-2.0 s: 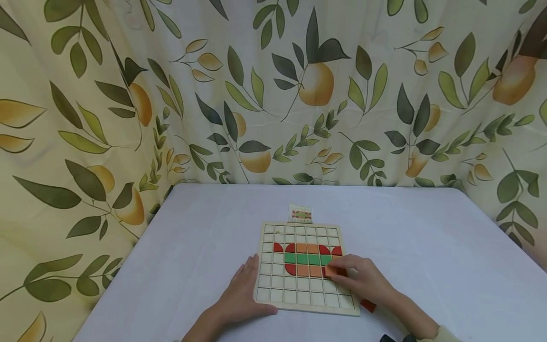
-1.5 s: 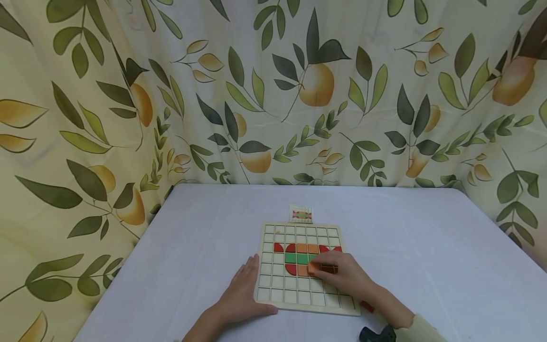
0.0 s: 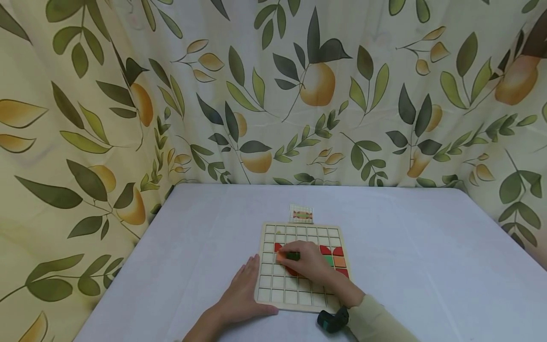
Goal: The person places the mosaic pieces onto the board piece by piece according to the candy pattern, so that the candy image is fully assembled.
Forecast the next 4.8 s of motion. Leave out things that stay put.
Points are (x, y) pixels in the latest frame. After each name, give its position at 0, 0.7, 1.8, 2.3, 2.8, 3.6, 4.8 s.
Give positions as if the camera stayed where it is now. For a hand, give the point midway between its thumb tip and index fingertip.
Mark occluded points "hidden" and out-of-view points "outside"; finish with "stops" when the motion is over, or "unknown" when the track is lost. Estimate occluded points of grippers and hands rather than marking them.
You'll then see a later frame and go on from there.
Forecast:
red quarter-circle mosaic tile: (369, 307) (369, 307) (369, 307) (369, 307) (369, 307) (370, 301) (377, 287)
right hand: (287, 255) (286, 256) (295, 264) (328, 274) (360, 285) (375, 301) (380, 289)

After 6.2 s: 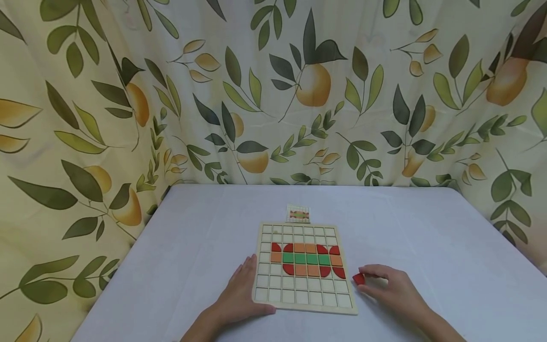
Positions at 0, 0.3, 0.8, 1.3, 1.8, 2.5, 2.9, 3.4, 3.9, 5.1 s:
red quarter-circle mosaic tile: (359, 279) (342, 277) (319, 274) (293, 271) (282, 270) (279, 270) stops
right hand: (366, 278) (350, 277) (324, 274) (300, 272) (287, 269) stops

